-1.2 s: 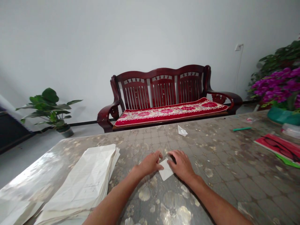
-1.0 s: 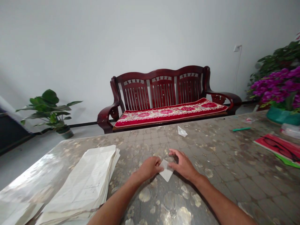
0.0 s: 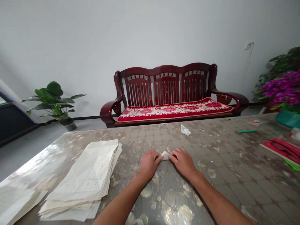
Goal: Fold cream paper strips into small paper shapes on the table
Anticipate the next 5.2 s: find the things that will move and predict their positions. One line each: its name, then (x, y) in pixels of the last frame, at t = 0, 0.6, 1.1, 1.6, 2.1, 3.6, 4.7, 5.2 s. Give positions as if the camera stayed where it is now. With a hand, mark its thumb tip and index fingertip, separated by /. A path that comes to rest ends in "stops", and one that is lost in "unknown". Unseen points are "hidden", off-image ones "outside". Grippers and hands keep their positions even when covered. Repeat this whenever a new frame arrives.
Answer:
left hand: (162, 157)/(160, 161) (161, 157)/(162, 152) (161, 157)/(165, 152) (162, 159)/(165, 156) (164, 156)/(165, 157) (163, 161)/(171, 158) (166, 161)/(168, 160) (167, 161)/(167, 161)
right hand: (170, 156)/(171, 159) (170, 155)/(166, 152) (171, 159)/(166, 155) (176, 160)/(171, 160) (171, 153)/(169, 151) (173, 161)/(169, 159) (171, 161)/(170, 162) (171, 161)/(169, 158)

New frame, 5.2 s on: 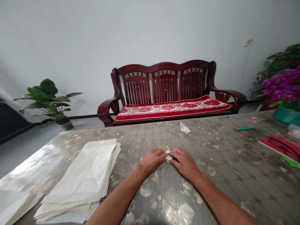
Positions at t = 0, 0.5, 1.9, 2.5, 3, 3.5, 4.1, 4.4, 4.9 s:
cream folded paper boat: (169, 157) (168, 157) (169, 159) (169, 159) (170, 159) (170, 158) (172, 152) (171, 155) (171, 156)
left hand: (167, 160)/(167, 159) (165, 154)/(164, 157) (166, 155)/(165, 156) (165, 155)/(163, 157) (165, 156)/(166, 149) (166, 160)/(172, 154) (171, 152)/(167, 153) (172, 156)/(172, 156) (169, 158)/(169, 160)
right hand: (170, 160)/(169, 157) (170, 153)/(171, 157) (170, 155)/(172, 158) (170, 154)/(173, 151) (173, 152)/(172, 150) (177, 149)/(175, 146) (173, 153)/(172, 153) (175, 152)/(173, 156) (173, 159)/(174, 161)

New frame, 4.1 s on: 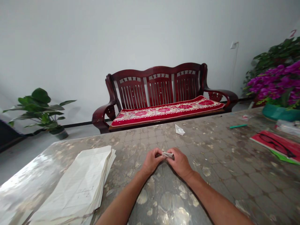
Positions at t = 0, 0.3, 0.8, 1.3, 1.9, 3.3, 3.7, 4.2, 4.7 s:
left hand: (166, 155)/(162, 157) (167, 159)/(167, 159) (165, 162)/(165, 163) (164, 159)/(163, 162) (163, 158)/(162, 161) (164, 156)/(161, 156) (164, 156)/(162, 155) (164, 156)/(163, 153) (156, 154)/(158, 151)
right hand: (168, 156)/(167, 156) (171, 155)/(169, 159) (169, 162)/(170, 164) (168, 159)/(172, 164) (169, 161)/(171, 163) (170, 154)/(170, 157) (169, 154)/(169, 156) (169, 154)/(170, 157) (175, 149)/(172, 152)

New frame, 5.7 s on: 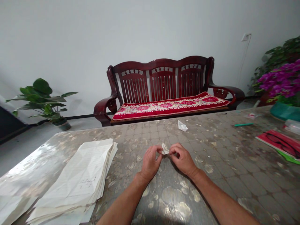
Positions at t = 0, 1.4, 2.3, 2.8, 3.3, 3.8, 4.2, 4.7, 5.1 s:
left hand: (159, 155)/(162, 151) (159, 151)/(161, 151) (157, 147)/(157, 148) (165, 152)/(161, 150) (165, 152)/(160, 147) (165, 152)/(161, 148) (166, 158)/(165, 149) (161, 146)/(162, 146) (164, 151)/(166, 150)
right hand: (172, 154)/(170, 156) (171, 150)/(168, 151) (175, 146)/(173, 146) (176, 146)/(174, 146) (172, 151)/(172, 146) (170, 152)/(169, 148) (171, 152)/(168, 140) (177, 148)/(175, 138) (174, 148)/(172, 139)

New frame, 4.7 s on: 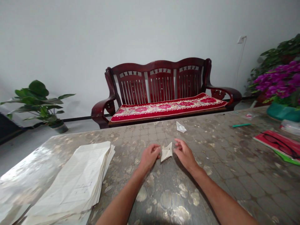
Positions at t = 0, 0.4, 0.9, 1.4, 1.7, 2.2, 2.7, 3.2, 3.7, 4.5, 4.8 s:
cream folded paper boat: (166, 153) (168, 152) (167, 151) (170, 155) (170, 157) (171, 153) (167, 154) (166, 152) (177, 136) (189, 126) (188, 126)
left hand: (160, 148)/(161, 148) (162, 153)/(164, 152) (163, 152)/(163, 148) (165, 147)/(165, 142) (164, 150)/(165, 151) (163, 151)/(165, 150) (163, 146)/(163, 147) (159, 149)/(159, 145) (157, 149)/(158, 145) (159, 149)/(161, 149) (159, 149)/(161, 149)
right hand: (176, 150)/(174, 140) (173, 149)/(171, 141) (173, 151)/(170, 142) (172, 150)/(168, 149) (171, 148)/(167, 147) (178, 151)/(175, 142) (178, 147)/(176, 141) (173, 164)/(167, 156) (184, 144)/(183, 144) (194, 129)/(192, 128) (192, 130)/(190, 128)

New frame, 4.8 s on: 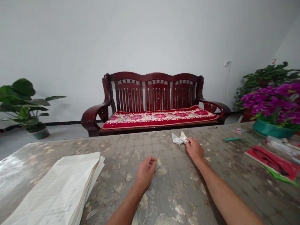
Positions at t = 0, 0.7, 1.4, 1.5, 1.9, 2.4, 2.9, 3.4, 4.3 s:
cream folded paper boat: (184, 138) (184, 138) (184, 138) (184, 138) (188, 142) (190, 141) (187, 138) stops
right hand: (188, 142)/(186, 140) (189, 142)/(186, 140) (190, 142)/(187, 139) (190, 142)/(187, 139) (197, 142)/(192, 142) (198, 142)/(195, 141) (191, 141)/(190, 141) (189, 142)/(187, 140) (190, 144)/(189, 138)

